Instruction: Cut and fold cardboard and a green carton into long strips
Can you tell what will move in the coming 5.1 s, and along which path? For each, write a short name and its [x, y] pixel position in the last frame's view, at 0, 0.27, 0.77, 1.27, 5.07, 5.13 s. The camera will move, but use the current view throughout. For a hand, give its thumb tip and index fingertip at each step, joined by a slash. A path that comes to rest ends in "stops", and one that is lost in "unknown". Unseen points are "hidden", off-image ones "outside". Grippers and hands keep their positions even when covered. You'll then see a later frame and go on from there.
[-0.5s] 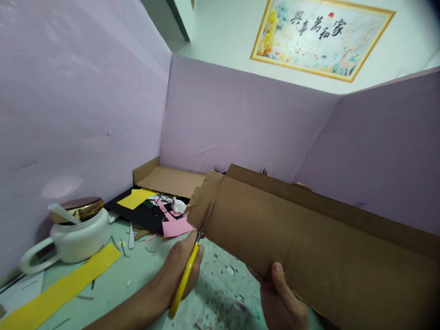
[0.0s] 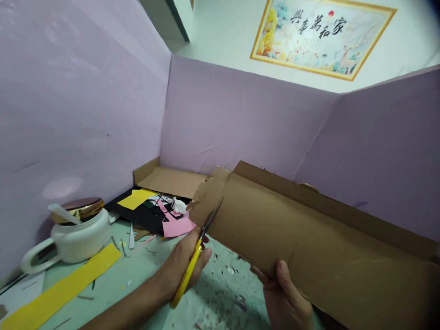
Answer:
yellow and red scissors: [199, 243] [198, 242] [193, 240] hidden [185, 221] [181, 219]
large brown cardboard sheet: [313, 246] [311, 242] [306, 243] [305, 243] [296, 251] [296, 250]
left hand: [209, 247]/[208, 243] [208, 252]/[204, 238] [200, 250]/[200, 250] unknown
right hand: [280, 260]/[281, 245] [280, 259]/[287, 244] [274, 262]/[286, 245] [275, 263]/[281, 243] [257, 279]/[255, 273] [260, 277]/[257, 270]

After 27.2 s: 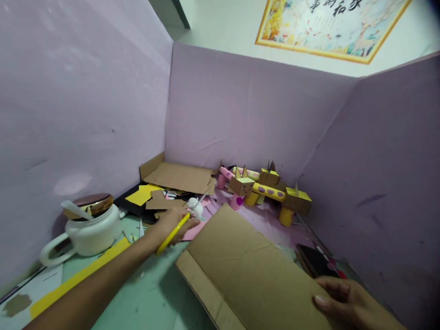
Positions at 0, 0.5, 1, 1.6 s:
yellow and red scissors: [184, 220] [166, 207] [173, 220] [173, 220]
large brown cardboard sheet: hidden [270, 280] [257, 280] [253, 306]
left hand: [195, 221]/[186, 229] [173, 208]/[172, 205] [230, 257]/[226, 252] [236, 279]/[230, 259]

